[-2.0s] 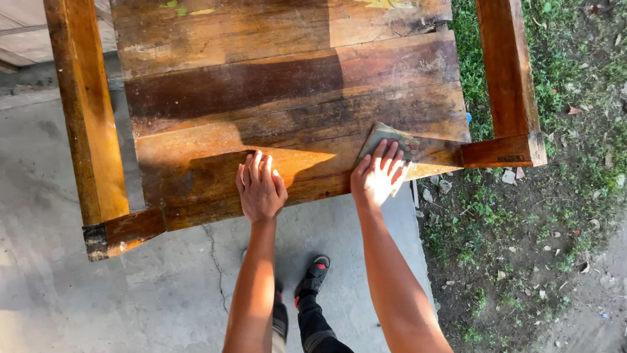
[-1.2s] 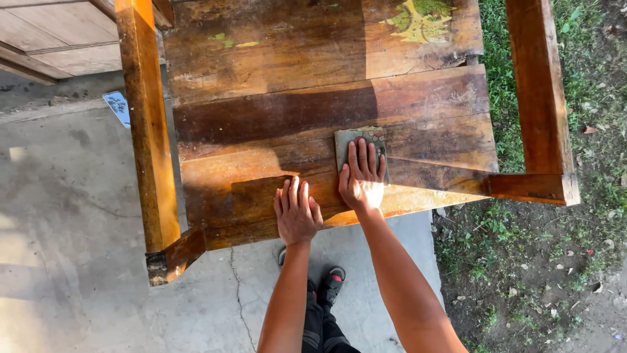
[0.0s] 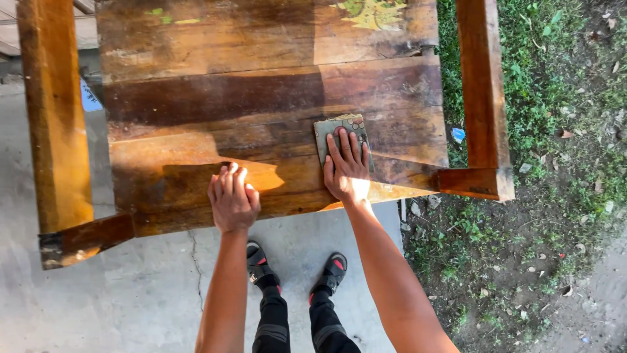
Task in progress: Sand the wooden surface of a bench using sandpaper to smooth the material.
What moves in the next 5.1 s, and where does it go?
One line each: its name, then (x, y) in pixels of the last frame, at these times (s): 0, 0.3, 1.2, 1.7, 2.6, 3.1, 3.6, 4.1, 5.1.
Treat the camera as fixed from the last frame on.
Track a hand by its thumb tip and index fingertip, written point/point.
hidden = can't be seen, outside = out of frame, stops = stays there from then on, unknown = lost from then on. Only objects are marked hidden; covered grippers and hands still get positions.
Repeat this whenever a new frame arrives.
folded gray-green patterned sanding pad: (343, 145) (389, 161) (371, 187) (423, 164) (367, 138) (431, 127) (418, 125) (352, 136) (343, 143)
left hand: (248, 186)/(242, 169) (247, 189)/(241, 172) (323, 177)/(317, 157) stops
right hand: (330, 157)/(331, 134) (372, 170)/(377, 147) (356, 208)/(355, 187) (405, 171)/(413, 149) (349, 154)/(354, 126) (417, 124)/(437, 110) (401, 126)/(419, 108) (340, 150)/(342, 128) (328, 158)/(330, 133)

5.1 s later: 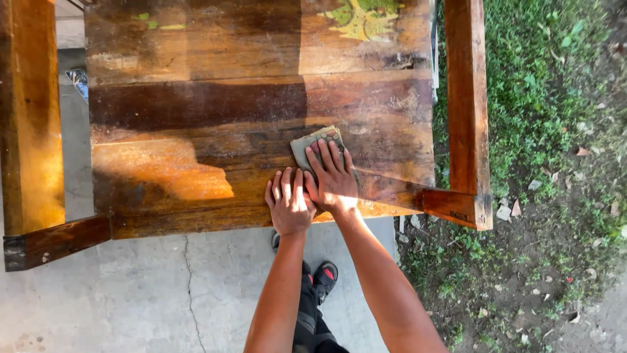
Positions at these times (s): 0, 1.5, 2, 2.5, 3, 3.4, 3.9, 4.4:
folded gray-green patterned sanding pad: (323, 159) (333, 101) (355, 103) (416, 105) (423, 99) (424, 99) (338, 108) (300, 113)
left hand: (306, 190)/(300, 171) (304, 133)/(299, 114) (303, 137)/(298, 118) (305, 133)/(297, 116) (308, 129)/(301, 114) (310, 127)/(301, 112) (319, 124)/(301, 102) (323, 127)/(312, 106)
right hand: (307, 173)/(310, 148) (312, 110)/(321, 84) (335, 114)/(345, 88) (398, 108)/(417, 90) (409, 100)/(428, 84) (408, 100)/(427, 84) (334, 107)/(343, 89) (337, 120)/(344, 102)

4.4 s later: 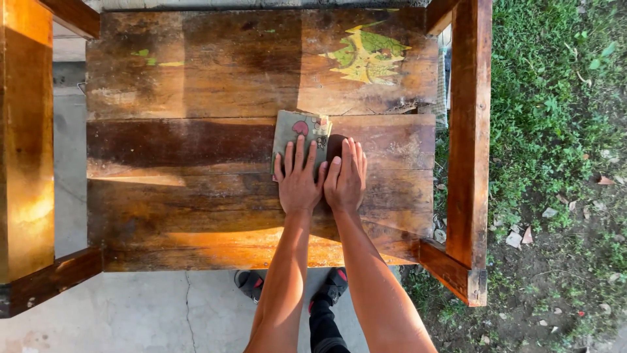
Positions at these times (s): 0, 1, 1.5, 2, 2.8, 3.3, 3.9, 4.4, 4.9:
folded gray-green patterned sanding pad: (300, 147) (275, 157) (225, 153) (284, 162) (260, 160) (289, 168) (268, 161) (195, 152) (202, 169)
left hand: (323, 163)/(313, 140) (293, 157)/(289, 130) (243, 147)/(226, 127) (302, 165)/(303, 138) (279, 156)/(267, 131) (305, 171)/(303, 144) (285, 163)/(284, 137) (210, 150)/(205, 126) (215, 174)/(218, 148)
right hand: (338, 158)/(346, 139) (319, 157)/(331, 138) (319, 157)/(331, 139) (319, 157)/(329, 138) (321, 156)/(332, 137) (320, 154)/(331, 137) (297, 150)/(309, 135) (244, 152)/(266, 138) (239, 154)/(264, 140)

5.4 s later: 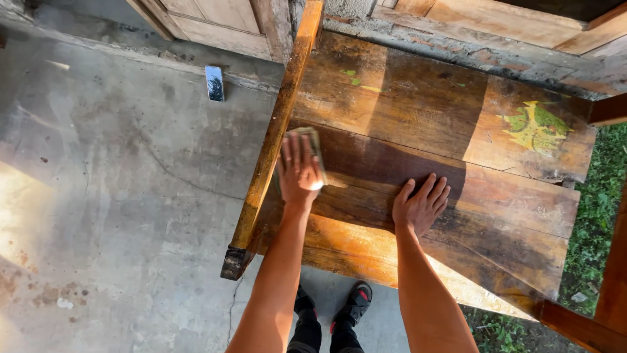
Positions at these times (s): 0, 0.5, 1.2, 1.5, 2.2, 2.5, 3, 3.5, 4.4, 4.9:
folded gray-green patterned sanding pad: (303, 160) (302, 158) (368, 191) (325, 208) (298, 221) (357, 221) (360, 194) (371, 167) (377, 138) (347, 125)
left hand: (310, 153)/(297, 133) (316, 153)/(308, 131) (385, 202)/(392, 173) (344, 202)/(335, 180) (316, 213)/(299, 193) (381, 231)/(377, 205) (380, 199)/(378, 173) (393, 169)/(389, 145) (398, 141)/(399, 115) (368, 127)/(358, 103)
right hand: (413, 180)/(435, 174) (412, 182)/(435, 175) (393, 190)/(397, 171) (381, 191)/(390, 175) (373, 201)/(374, 182) (393, 188)/(395, 172) (393, 187)/(398, 170) (397, 185)/(403, 169) (414, 141)/(425, 132) (405, 140)/(420, 130)

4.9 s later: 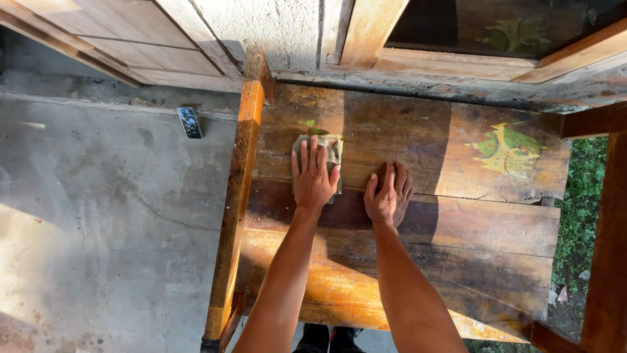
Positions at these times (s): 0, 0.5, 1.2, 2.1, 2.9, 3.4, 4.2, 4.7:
folded gray-green patterned sanding pad: (317, 167) (334, 162) (352, 163) (304, 120) (373, 159) (372, 151) (418, 121) (439, 129)
left hand: (338, 165)/(324, 144) (350, 169)/(346, 149) (369, 173)/(367, 150) (324, 118)/(312, 97) (347, 182)/(336, 164) stops
right hand: (376, 175)/(389, 163) (381, 176)/(390, 164) (379, 176)/(387, 163) (378, 177)/(389, 164) (366, 177)/(385, 159) (351, 162)/(354, 139) (396, 122)/(409, 103) (422, 120)/(439, 105)

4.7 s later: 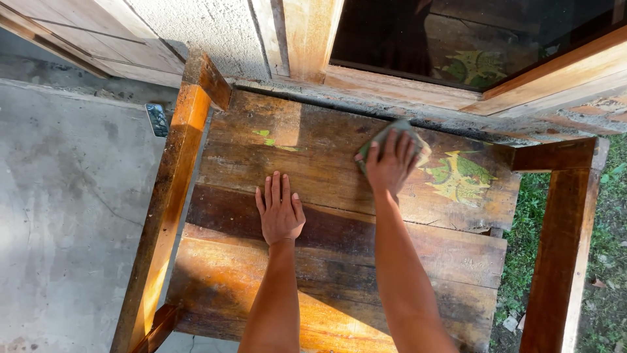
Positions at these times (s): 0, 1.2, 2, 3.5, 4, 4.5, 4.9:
folded gray-green patterned sanding pad: (393, 152) (342, 185) (358, 187) (434, 199) (409, 196) (411, 162) (449, 160)
left hand: (293, 194)/(284, 174) (297, 196)/(285, 175) (297, 195)/(284, 174) (364, 194)/(358, 175) (380, 191)/(367, 174) stops
right hand: (376, 141)/(396, 128) (324, 195)/(331, 170) (340, 198)/(351, 175) (417, 201)/(435, 188) (393, 207)/(397, 185) (394, 172)/(399, 143) (425, 157)/(446, 141)

